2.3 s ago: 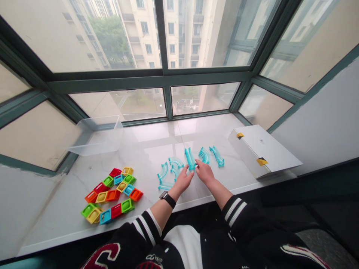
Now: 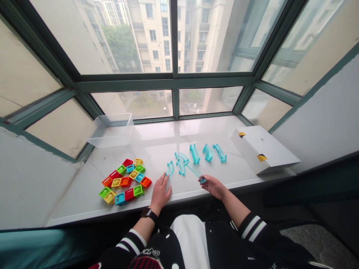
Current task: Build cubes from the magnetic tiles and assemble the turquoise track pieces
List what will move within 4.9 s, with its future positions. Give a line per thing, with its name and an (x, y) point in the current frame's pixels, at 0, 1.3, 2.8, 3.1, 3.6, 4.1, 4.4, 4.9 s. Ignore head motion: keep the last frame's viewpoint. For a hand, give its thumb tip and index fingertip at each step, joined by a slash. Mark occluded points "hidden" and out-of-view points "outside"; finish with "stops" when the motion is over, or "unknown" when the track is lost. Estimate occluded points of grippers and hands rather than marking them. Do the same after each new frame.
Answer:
straight turquoise track piece: (194, 171) (189, 165) (194, 153) stops
left hand: (169, 187)/(169, 175) (193, 180)/(193, 170) (200, 166)/(196, 157) (199, 166)/(195, 157) (199, 167)/(195, 157) (199, 168)/(195, 158) (191, 169)/(190, 159) (179, 179)/(180, 172)
right hand: (204, 177)/(200, 178) (199, 173)/(194, 172) (201, 156)/(197, 155) (201, 157)/(197, 156) (201, 157)/(197, 157) (201, 157)/(197, 156) (200, 158)/(197, 157) (183, 168)/(180, 161)

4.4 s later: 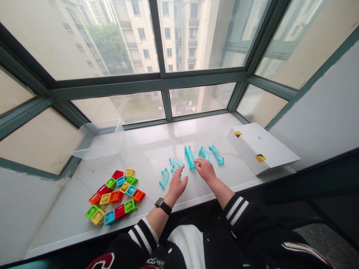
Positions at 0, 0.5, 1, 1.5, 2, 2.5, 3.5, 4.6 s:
curved turquoise track piece: (177, 162) (176, 162) (176, 168) (176, 173) (187, 184) (185, 180) (172, 190) (210, 163)
left hand: (187, 176)/(185, 166) (176, 188)/(176, 180) (170, 195)/(170, 185) (170, 198)/(171, 188) (170, 197)/(170, 186) (175, 193)/(173, 183) (163, 186)/(163, 178) (214, 179)/(211, 167)
right hand: (196, 164)/(193, 162) (179, 175)/(175, 168) (181, 180)/(177, 174) (180, 183)/(177, 177) (194, 199)/(187, 192) (189, 201)/(184, 189) (183, 199)/(181, 194) (217, 173)/(215, 172)

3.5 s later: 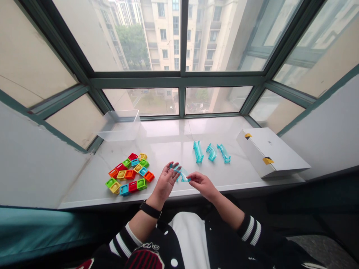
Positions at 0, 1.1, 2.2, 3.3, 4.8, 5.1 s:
curved turquoise track piece: (180, 173) (216, 157) (213, 150) stops
left hand: (172, 168)/(173, 163) (219, 171)/(217, 161) (219, 161)/(213, 152) (214, 173)/(214, 168) (173, 182)/(172, 174) (175, 181)/(175, 174)
right hand: (189, 181)/(187, 178) (222, 167)/(220, 166) (217, 156)/(213, 155) (217, 159)/(218, 151) (210, 170)/(210, 169) (187, 183)/(182, 174)

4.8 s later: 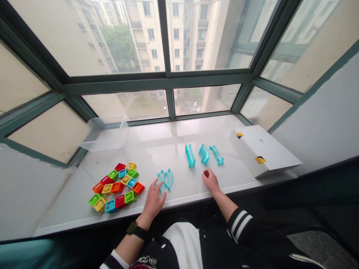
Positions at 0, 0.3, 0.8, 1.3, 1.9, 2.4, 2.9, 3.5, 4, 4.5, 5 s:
curved turquoise track piece: (169, 178) (173, 179) (181, 179) (191, 178) (187, 181) (187, 180) (183, 182) (183, 181) (182, 181) (180, 178) (175, 180)
curved turquoise track piece: (161, 178) (161, 178) (166, 182) (165, 183) (172, 185) (177, 185) (175, 183) (173, 182) stops
left hand: (165, 192)/(164, 183) (167, 190)/(168, 183) (167, 191)/(167, 182) (167, 192)/(164, 180) (173, 192)/(171, 183) (176, 193)/(178, 186) (175, 192)/(179, 189) (176, 192)/(180, 188) (176, 192)/(180, 188) (175, 192)/(177, 185) (175, 191)/(175, 188)
right hand: (203, 174)/(204, 174) (180, 191)/(175, 182) (187, 187)/(186, 186) (197, 189)/(197, 188) (196, 190)/(194, 190) (191, 189)/(190, 190) (188, 194)/(186, 194) (189, 192)/(186, 192) (188, 193)/(186, 193) (186, 189)/(185, 189) (181, 190)/(179, 191)

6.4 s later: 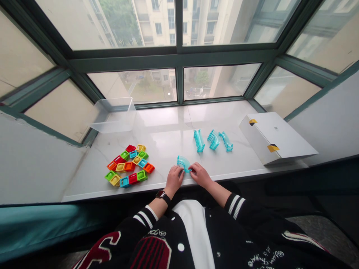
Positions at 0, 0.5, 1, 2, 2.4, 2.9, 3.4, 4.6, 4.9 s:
curved turquoise track piece: (185, 163) (184, 163) (184, 163) (185, 163) (185, 163) (188, 156) (223, 133) (216, 135) (216, 135)
right hand: (192, 172)/(188, 171) (192, 171)/(189, 171) (192, 172)/(188, 171) (192, 172)/(192, 173) (192, 172)/(189, 169) (196, 166)/(193, 168) (225, 143)/(224, 143) (219, 142)/(217, 143) (219, 143)/(217, 140)

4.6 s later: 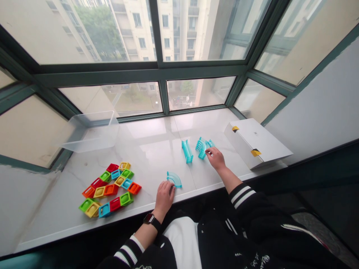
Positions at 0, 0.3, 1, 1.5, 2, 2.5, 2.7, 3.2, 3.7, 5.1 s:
curved turquoise track piece: (174, 179) (175, 178) (175, 178) (175, 178) (175, 178) (176, 180) (177, 180) (203, 154) (206, 141) (203, 144)
right hand: (207, 152)/(205, 153) (207, 153)/(205, 150) (207, 153)/(205, 149) (207, 153)/(206, 149) (208, 167)/(208, 164) (184, 189)/(181, 188) (186, 189)/(183, 190) (208, 167)/(205, 165) (209, 149)/(207, 148) (208, 151)/(206, 150)

